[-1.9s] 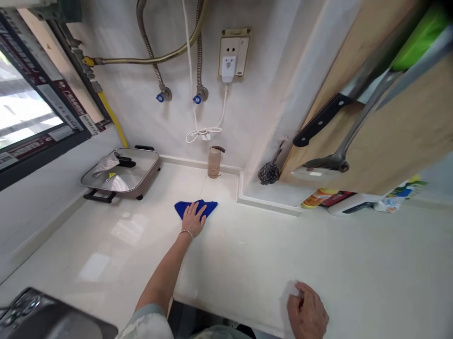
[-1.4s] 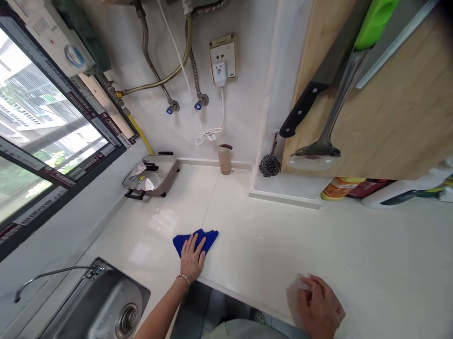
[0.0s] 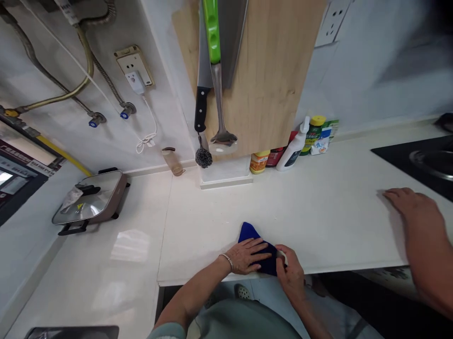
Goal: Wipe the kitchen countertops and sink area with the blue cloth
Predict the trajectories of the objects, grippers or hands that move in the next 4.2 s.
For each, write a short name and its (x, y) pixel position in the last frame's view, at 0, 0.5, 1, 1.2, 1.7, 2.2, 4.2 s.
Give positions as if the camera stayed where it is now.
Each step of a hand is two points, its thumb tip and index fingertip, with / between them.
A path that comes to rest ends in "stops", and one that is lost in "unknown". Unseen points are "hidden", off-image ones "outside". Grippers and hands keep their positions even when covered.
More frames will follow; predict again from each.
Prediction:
blue cleaning cloth: (259, 250) (267, 252) (285, 253) (251, 257) (177, 263) (167, 257) (171, 192)
right hand: (278, 256)/(275, 247) (260, 256)/(256, 238) (275, 257)/(273, 239) (245, 264)/(240, 245) (174, 273)/(166, 255) (165, 267)/(157, 251) (163, 195)/(165, 185)

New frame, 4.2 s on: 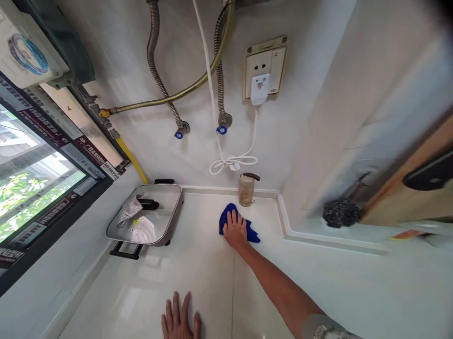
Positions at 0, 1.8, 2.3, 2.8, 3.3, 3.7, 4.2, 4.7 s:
blue cleaning cloth: (237, 224) (356, 275) (294, 261) (257, 234) (246, 228) (251, 271) outside outside
right hand: (227, 225)/(229, 211) (338, 259)/(351, 250) (276, 257)/(281, 241) (243, 239)/(245, 222) (236, 232)/(237, 217) (239, 275)/(239, 254) outside/(228, 319) outside

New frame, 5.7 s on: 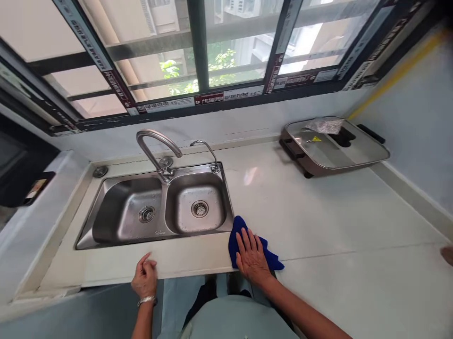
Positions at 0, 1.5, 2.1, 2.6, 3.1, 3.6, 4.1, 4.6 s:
blue cleaning cloth: (251, 247) (138, 259) (85, 272) (69, 278) (92, 276) (140, 267) (197, 252) (261, 242)
left hand: (148, 262)/(149, 254) (112, 313)/(125, 307) outside/(130, 335) unknown
right hand: (236, 254)/(238, 233) (127, 277)/(123, 257) (77, 289)/(65, 283) (64, 292)/(46, 298) (91, 289)/(74, 295) (146, 284)/(125, 286) (206, 268)/(186, 268) (265, 255)/(247, 243)

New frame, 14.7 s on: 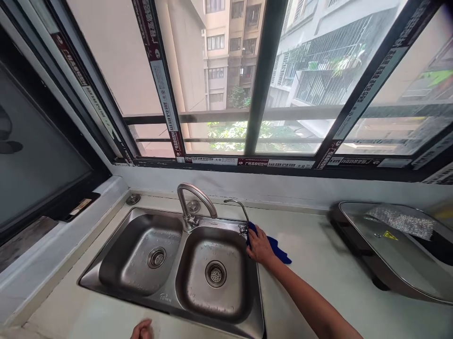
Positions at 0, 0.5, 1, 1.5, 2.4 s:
blue cleaning cloth: (267, 244) (276, 294) (274, 303) (262, 247) (262, 234)
right hand: (249, 247)/(246, 234) (256, 299)/(249, 281) (260, 303)/(252, 281) (253, 248)/(253, 230) (250, 236)/(245, 226)

